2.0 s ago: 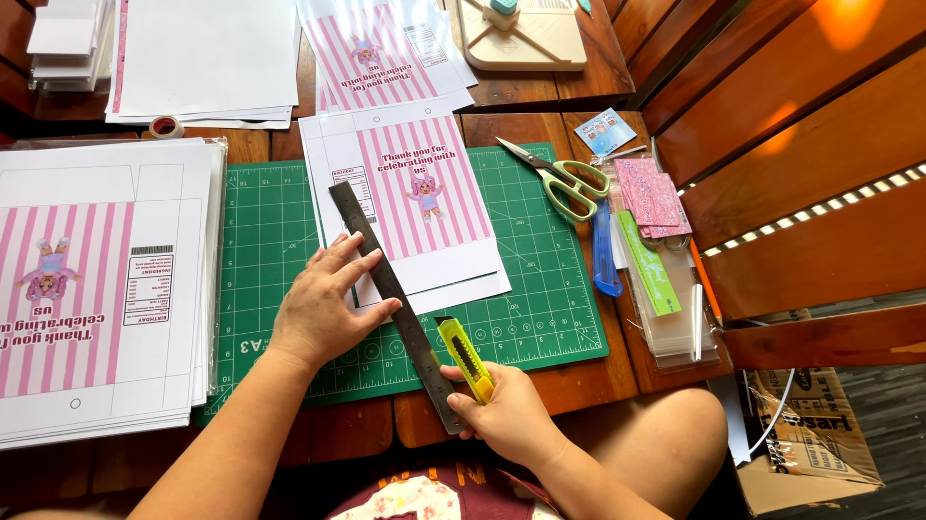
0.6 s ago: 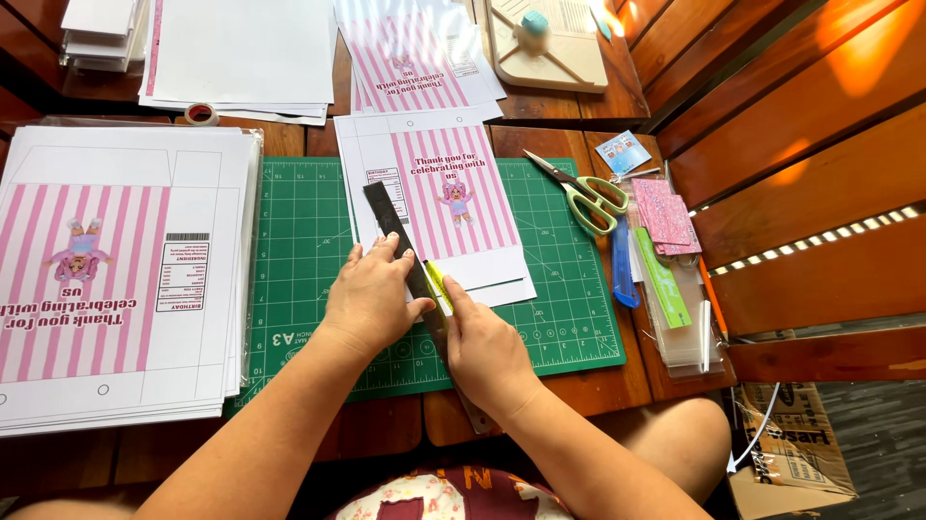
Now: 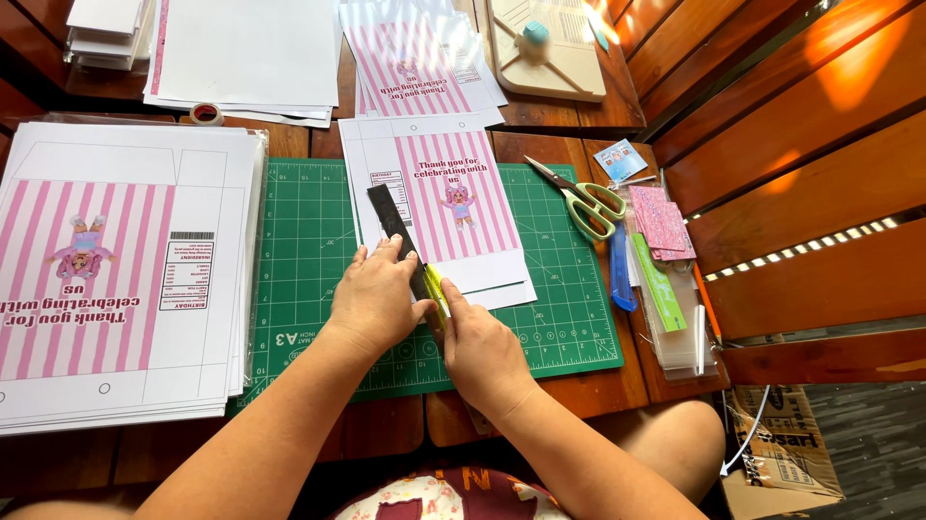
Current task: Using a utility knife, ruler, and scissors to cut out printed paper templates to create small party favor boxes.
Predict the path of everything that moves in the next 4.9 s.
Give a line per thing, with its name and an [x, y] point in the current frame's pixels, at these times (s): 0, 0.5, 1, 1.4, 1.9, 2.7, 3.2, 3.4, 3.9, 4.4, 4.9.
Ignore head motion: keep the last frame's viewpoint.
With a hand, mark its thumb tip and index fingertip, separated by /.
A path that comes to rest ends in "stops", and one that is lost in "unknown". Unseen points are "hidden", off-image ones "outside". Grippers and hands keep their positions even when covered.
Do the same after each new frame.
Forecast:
yellow utility knife: [438, 293] [435, 291] [439, 312] [448, 329] [484, 321] [540, 307] [574, 299] stops
metal ruler: [422, 295] [422, 296] [422, 293] [425, 297] [430, 310] [432, 307] [437, 305] [437, 304] [441, 312] stops
pink striped box template: [444, 211] [444, 211] [444, 211] [444, 211] [444, 211] [439, 206] [437, 170] [455, 154] [478, 156] [457, 169] [463, 171]
long white paper border offcut: hidden hidden hidden hidden hidden hidden [476, 314] [476, 314] [476, 314] [476, 314] [487, 293]
left hand: [429, 307]/[414, 257] [428, 308]/[413, 259] [428, 307]/[412, 258] [433, 309]/[410, 258] [433, 308]/[411, 257] [431, 307]/[416, 274] [429, 312]/[427, 287] [427, 312]/[427, 294] [401, 279]/[393, 267] [440, 201]/[422, 200] [417, 258]/[418, 281]
right hand: [450, 321]/[444, 278] [443, 315]/[438, 276] [451, 331]/[442, 293] [458, 353]/[455, 309] [499, 338]/[487, 306] [499, 222]/[520, 215] [513, 177]/[511, 165] [529, 149]/[527, 135] [553, 153]/[544, 154] [528, 187]/[517, 180] [524, 193]/[521, 183]

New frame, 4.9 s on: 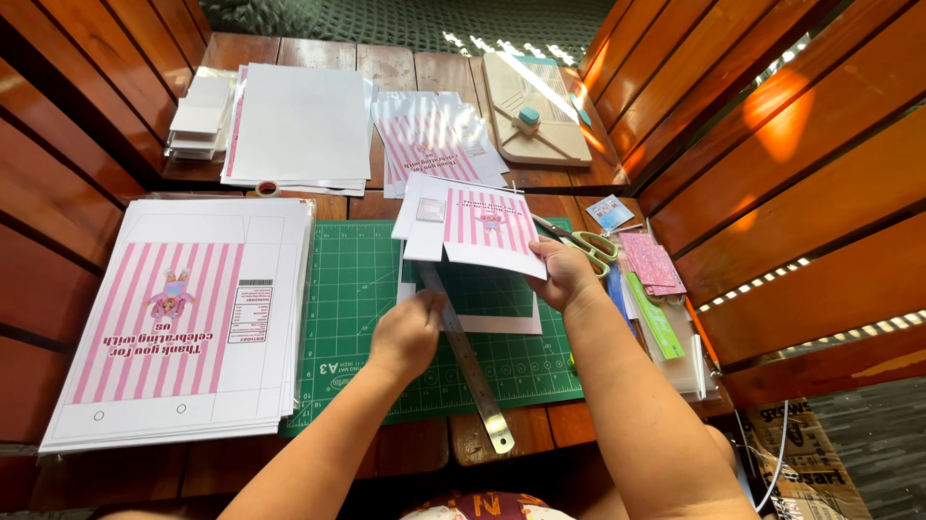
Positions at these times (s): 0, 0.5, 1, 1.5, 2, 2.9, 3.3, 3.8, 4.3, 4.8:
metal ruler: [463, 347] [463, 347] [463, 347] [463, 347] [463, 347] [475, 374] [542, 364] [670, 298] [657, 292] [638, 278]
pink striped box template: [475, 225] [458, 246] [454, 268] [471, 271] [452, 265] [442, 267] [430, 263] [429, 267] [423, 279] [389, 360]
long white paper border offcut: [499, 324] [488, 332] [434, 296] [378, 258] [366, 249] [360, 253] [503, 294] [500, 306] [496, 318] [502, 208]
small white paper scrap: hidden hidden [428, 345] [465, 351] [890, 474] hidden hidden hidden hidden hidden
left hand: [439, 295]/[439, 317] [363, 289]/[371, 319] [399, 329]/[408, 333] [452, 338]/[465, 350] [422, 343]/[426, 331] [405, 318]/[415, 321] [376, 311]/[395, 310] [405, 316]/[394, 305] [371, 321]/[364, 283] [272, 323]/[279, 280]
right hand: [526, 242]/[523, 235] [520, 263]/[517, 250] [471, 324]/[466, 316] [465, 364]/[465, 364] [868, 472]/[876, 472] [479, 443]/[477, 386] [578, 416]/[559, 360] [716, 380]/[704, 338] [676, 341]/[685, 316] [506, 254]/[505, 225]

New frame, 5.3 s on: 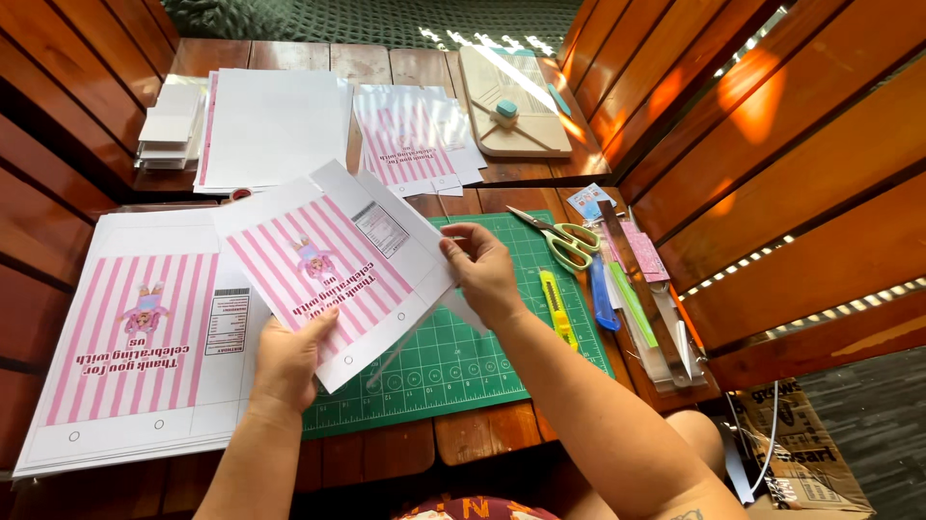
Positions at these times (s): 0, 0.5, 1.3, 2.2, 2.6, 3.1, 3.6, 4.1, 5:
pink striped box template: [333, 264] [338, 274] [193, 43] [259, 170] [240, 170] [262, 175] stops
green-handled scissors: [558, 237] [551, 236] [528, 238] [442, 302] [438, 319] [447, 314] stops
long white paper border offcut: [463, 311] [472, 317] [338, 232] [457, 257] [455, 259] [462, 270] stops
left hand: [333, 303]/[321, 306] [340, 319]/[316, 311] [218, 135]/[157, 121] [279, 243]/[249, 234] [260, 245]/[232, 228] [273, 259]/[244, 236] stops
right hand: [446, 238]/[449, 227] [567, 254]/[562, 224] [516, 265]/[518, 223] [437, 308]/[428, 299] [435, 334]/[423, 320] [443, 324]/[429, 312] [439, 328]/[428, 310] stops

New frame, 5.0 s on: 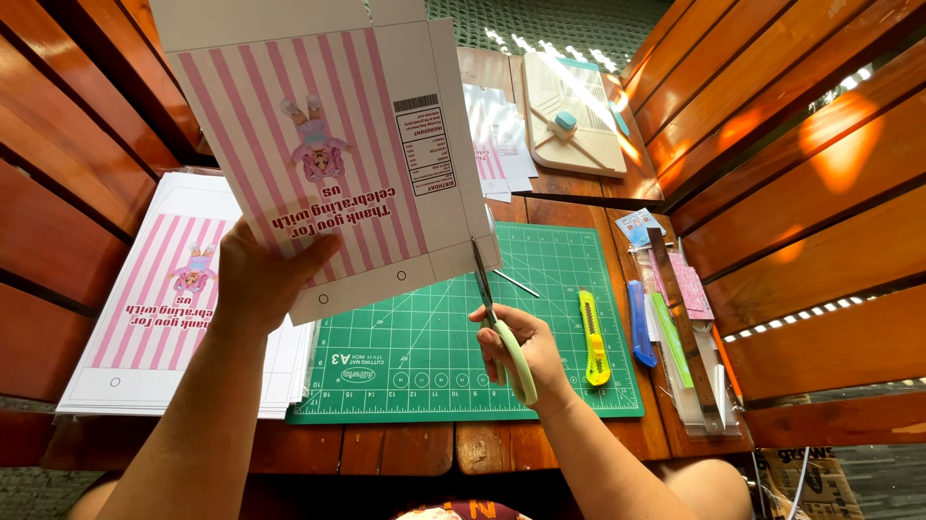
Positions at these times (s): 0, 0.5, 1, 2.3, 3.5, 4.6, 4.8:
pink striped box template: [336, 153] [335, 156] [345, 163] [342, 164] [467, 206] [450, 211] [455, 212]
green-handled scissors: [495, 321] [495, 323] [496, 322] [496, 322] [546, 275] [486, 378] [487, 378]
long white paper border offcut: [515, 283] [516, 284] [522, 287] [522, 286] hidden [486, 319] [471, 329]
left hand: [334, 243]/[312, 212] [335, 245]/[314, 215] [343, 254]/[321, 226] [343, 255]/[319, 227] [430, 287]/[408, 235] [439, 303]/[436, 232] [439, 322]/[439, 232]
right hand: [478, 330]/[475, 318] [475, 332]/[474, 319] [476, 331]/[475, 316] [473, 334]/[474, 321] [507, 269]/[538, 262] [473, 394]/[456, 377] [473, 391]/[455, 376]

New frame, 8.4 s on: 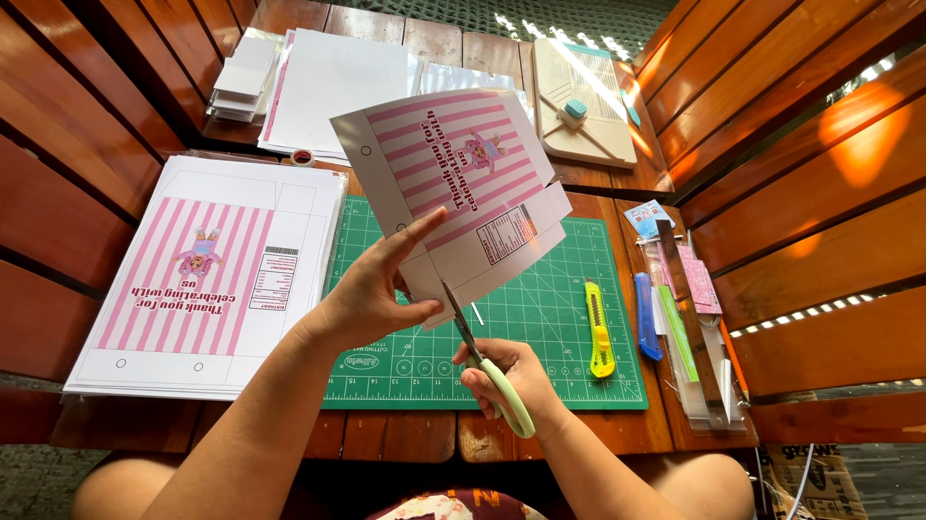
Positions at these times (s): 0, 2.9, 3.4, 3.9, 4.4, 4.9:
pink striped box template: [456, 191] [371, 218] [367, 226] stops
green-handled scissors: [480, 361] hidden outside [537, 356] [484, 354] [514, 373]
long white paper border offcut: [476, 313] hidden outside [671, 446] [542, 471] [513, 451]
left hand: [435, 307]/[444, 211] [460, 298]/[432, 264] [477, 326]/[468, 299] [571, 387]/[562, 350] [475, 323]/[499, 329] [517, 337]/[535, 357]
right hand: [461, 373]/[457, 366] outside outside [546, 379]/[543, 341] [545, 403]/[571, 351] [513, 476]/[529, 408]

